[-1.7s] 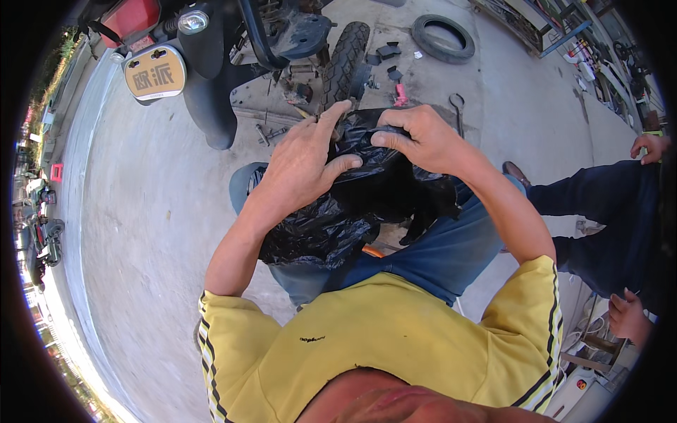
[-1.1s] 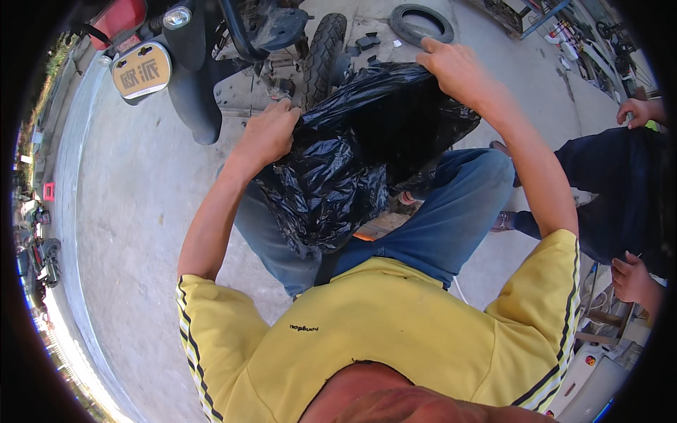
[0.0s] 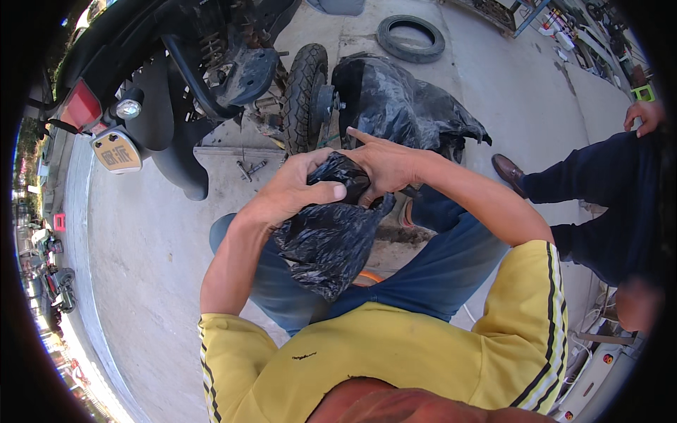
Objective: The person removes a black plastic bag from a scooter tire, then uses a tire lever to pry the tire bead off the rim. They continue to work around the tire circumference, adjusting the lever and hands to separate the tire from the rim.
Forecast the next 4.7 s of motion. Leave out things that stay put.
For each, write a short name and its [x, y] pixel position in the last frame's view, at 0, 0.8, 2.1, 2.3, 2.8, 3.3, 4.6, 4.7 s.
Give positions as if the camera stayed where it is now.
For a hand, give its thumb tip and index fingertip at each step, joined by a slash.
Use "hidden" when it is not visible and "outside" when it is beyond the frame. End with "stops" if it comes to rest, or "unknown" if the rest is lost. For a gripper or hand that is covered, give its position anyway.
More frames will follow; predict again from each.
black plastic bag: [376, 122] [416, 142] [402, 56] [396, 53] [385, 53] [388, 54] [322, 102] [321, 99]
left hand: [345, 193]/[350, 167] [315, 174]/[325, 159] [311, 150]/[313, 131] [309, 156]/[308, 139] [304, 149]/[302, 133] [312, 143]/[317, 135] [316, 182]/[320, 162] [311, 178]/[314, 158]
right hand: [367, 207]/[328, 169] [471, 115]/[473, 50] [343, 94]/[332, 84] [320, 83]/[318, 72] [318, 72]/[322, 62] [327, 68]/[321, 62] [332, 81]/[328, 77] [321, 74]/[322, 66]

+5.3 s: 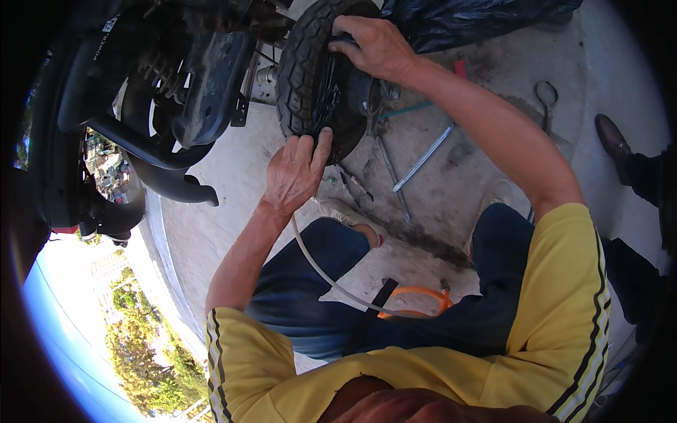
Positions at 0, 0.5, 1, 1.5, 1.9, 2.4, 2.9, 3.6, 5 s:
black plastic bag: [455, 21] [472, 23] [464, 11] [467, 8] [471, 4] outside outside outside [342, 157]
left hand: [313, 158]/[326, 135] [313, 116]/[318, 95] [314, 107]/[331, 72] [314, 110]/[317, 88] [324, 142]/[324, 122] [328, 154]/[327, 119] [336, 145]/[333, 121] [344, 175]/[339, 155] [326, 157]/[330, 142]
right hand: [332, 45]/[337, 30] [346, 26]/[354, 15] [348, 28]/[349, 22] [344, 25]/[353, 11] [356, 24]/[359, 18] [330, 50]/[361, 28] [326, 82]/[347, 35] [326, 95]/[333, 49] [339, 159]/[342, 152]

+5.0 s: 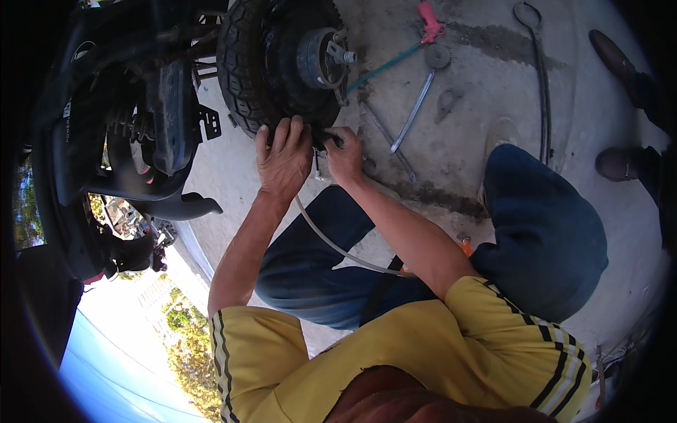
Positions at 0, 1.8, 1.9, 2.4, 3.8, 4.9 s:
black plastic bag: [323, 135] outside outside outside outside outside
left hand: [304, 141]/[305, 125] [280, 89]/[236, 64] [268, 72]/[217, 56] [285, 110]/[228, 113] [276, 97]/[219, 112] [263, 76]/[209, 73]
right hand: [325, 136]/[327, 129] [323, 81]/[319, 60] [287, 27]/outside [290, 31]/[281, 21] [263, 40]/[268, 20] [270, 43]/[272, 30]

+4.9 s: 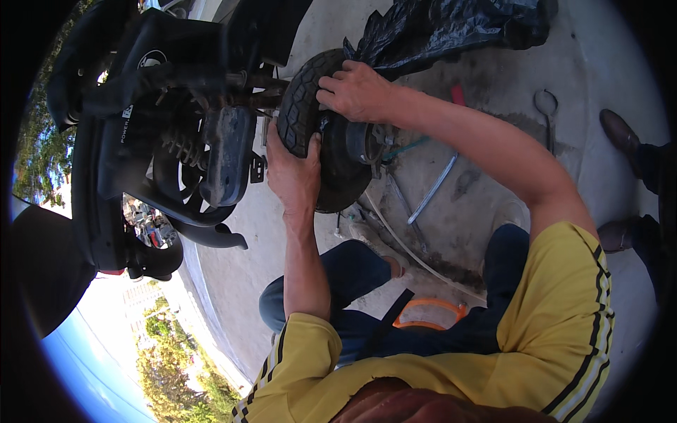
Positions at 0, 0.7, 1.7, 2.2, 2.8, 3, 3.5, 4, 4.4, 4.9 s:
black plastic bag: [439, 30] [471, 37] [470, 47] [474, 43] [463, 36] [458, 36] [463, 47] [465, 35] [451, 24] [446, 29]
left hand: [315, 139]/[268, 123] [317, 155]/[276, 146] [328, 173]/[319, 153] [321, 154]/[321, 125] [323, 164]/[318, 135] [326, 169]/[319, 148] [324, 162]/[320, 130] [318, 158]/[319, 125] [332, 158]/[331, 131] [325, 150]/[326, 118]
right hand: [326, 109]/[329, 97] [330, 113]/[332, 103] [326, 119]/[333, 104] [337, 113]/[333, 96] [330, 98]/[324, 87] [341, 113]/[327, 110] [335, 102]/[332, 96] [335, 84]/[337, 71] [358, 85]/[348, 74] [342, 85]/[346, 77]

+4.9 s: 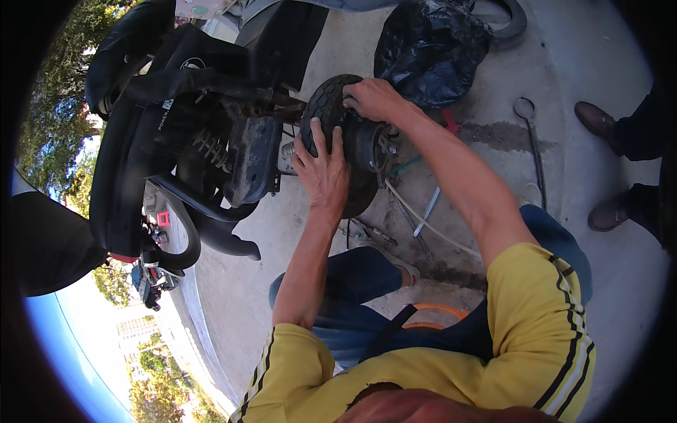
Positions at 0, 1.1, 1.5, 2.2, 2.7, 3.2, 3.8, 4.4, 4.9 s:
black plastic bag: [432, 53] [416, 53] [419, 58] [413, 60] [412, 71] [406, 62] [403, 65] [399, 64] [397, 51]
left hand: [335, 160]/[337, 130] [333, 143]/[336, 117] [333, 147]/[334, 120] [338, 148]/[342, 120] [334, 150]/[334, 125] [336, 167]/[334, 142] [335, 150]/[335, 124] [335, 163]/[334, 137] [337, 151]/[336, 116]
right hand: [349, 105]/[351, 98] [353, 98]/[350, 94] [363, 94]/[362, 82] [346, 105]/[344, 102] [352, 104]/[349, 97] [356, 111]/[349, 102] [348, 100]/[346, 94] [364, 109]/[348, 98] [363, 83]/[351, 81]

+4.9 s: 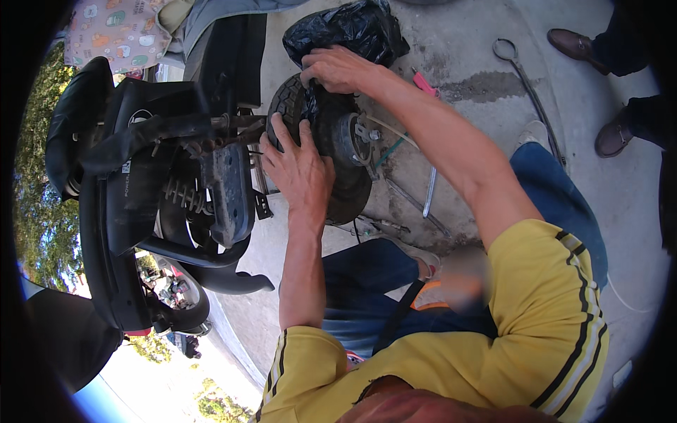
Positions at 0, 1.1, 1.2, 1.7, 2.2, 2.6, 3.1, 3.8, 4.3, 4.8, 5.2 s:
black plastic bag: [347, 34] [343, 48] [347, 51] [352, 53] [337, 49] [344, 52] [361, 57] [363, 51] [362, 58] [381, 54] [370, 61]
left hand: [316, 158]/[303, 122] [331, 184]/[311, 157] [326, 171]/[310, 142] [320, 153]/[309, 127] [324, 177]/[308, 150] [328, 183]/[312, 157] [326, 182]/[311, 158] [322, 187]/[306, 163] [332, 192]/[317, 174] [308, 159]/[304, 135] [311, 175]/[309, 149]
right hand: [321, 79]/[308, 80] [320, 103]/[308, 99] [322, 102]/[310, 99] [325, 97]/[317, 95] [327, 98]/[314, 95] [333, 105]/[338, 86] [357, 97]/[334, 83] [338, 106]/[298, 84] [312, 122]/[307, 111] [313, 103]/[306, 95] [326, 132]/[314, 124]

